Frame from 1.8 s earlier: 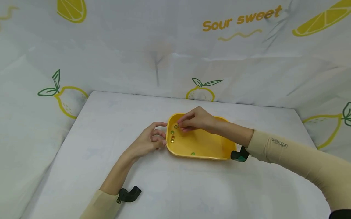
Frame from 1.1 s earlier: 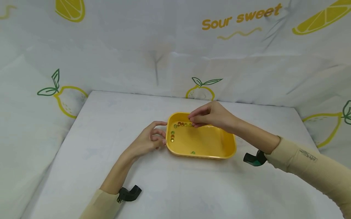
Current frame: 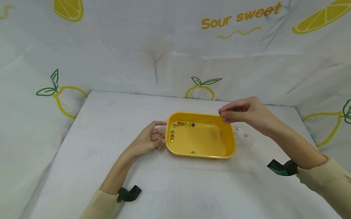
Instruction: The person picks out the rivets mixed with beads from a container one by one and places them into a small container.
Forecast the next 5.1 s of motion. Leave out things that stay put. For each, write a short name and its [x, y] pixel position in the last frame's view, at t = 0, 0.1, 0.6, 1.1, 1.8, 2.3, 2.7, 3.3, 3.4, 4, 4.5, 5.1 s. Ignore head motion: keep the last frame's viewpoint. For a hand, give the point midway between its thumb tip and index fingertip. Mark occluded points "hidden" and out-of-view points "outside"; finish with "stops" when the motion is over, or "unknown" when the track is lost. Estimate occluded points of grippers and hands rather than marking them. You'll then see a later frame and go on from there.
small metal rivet: [219, 113] [223, 113] [240, 114] [246, 119] [246, 127] [246, 129] hidden hidden hidden hidden hidden hidden
right hand: [226, 114] [230, 114] [248, 117] [253, 122] [253, 127] [253, 128] [254, 127] [249, 123] [247, 122] [234, 118] [219, 117] [208, 115]

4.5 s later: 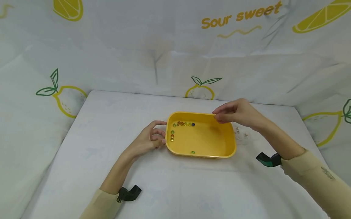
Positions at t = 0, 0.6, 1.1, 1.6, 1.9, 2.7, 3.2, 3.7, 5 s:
right hand: [219, 117] [208, 114] [200, 114] [192, 117] [188, 119] [183, 124] [181, 126] [181, 127] [185, 125]

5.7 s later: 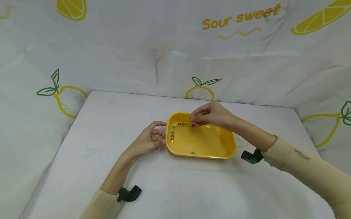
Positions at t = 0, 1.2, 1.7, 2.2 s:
small metal rivet: [191, 119] [221, 111] [241, 116] hidden
right hand: [196, 119] [227, 111] [248, 116] unknown

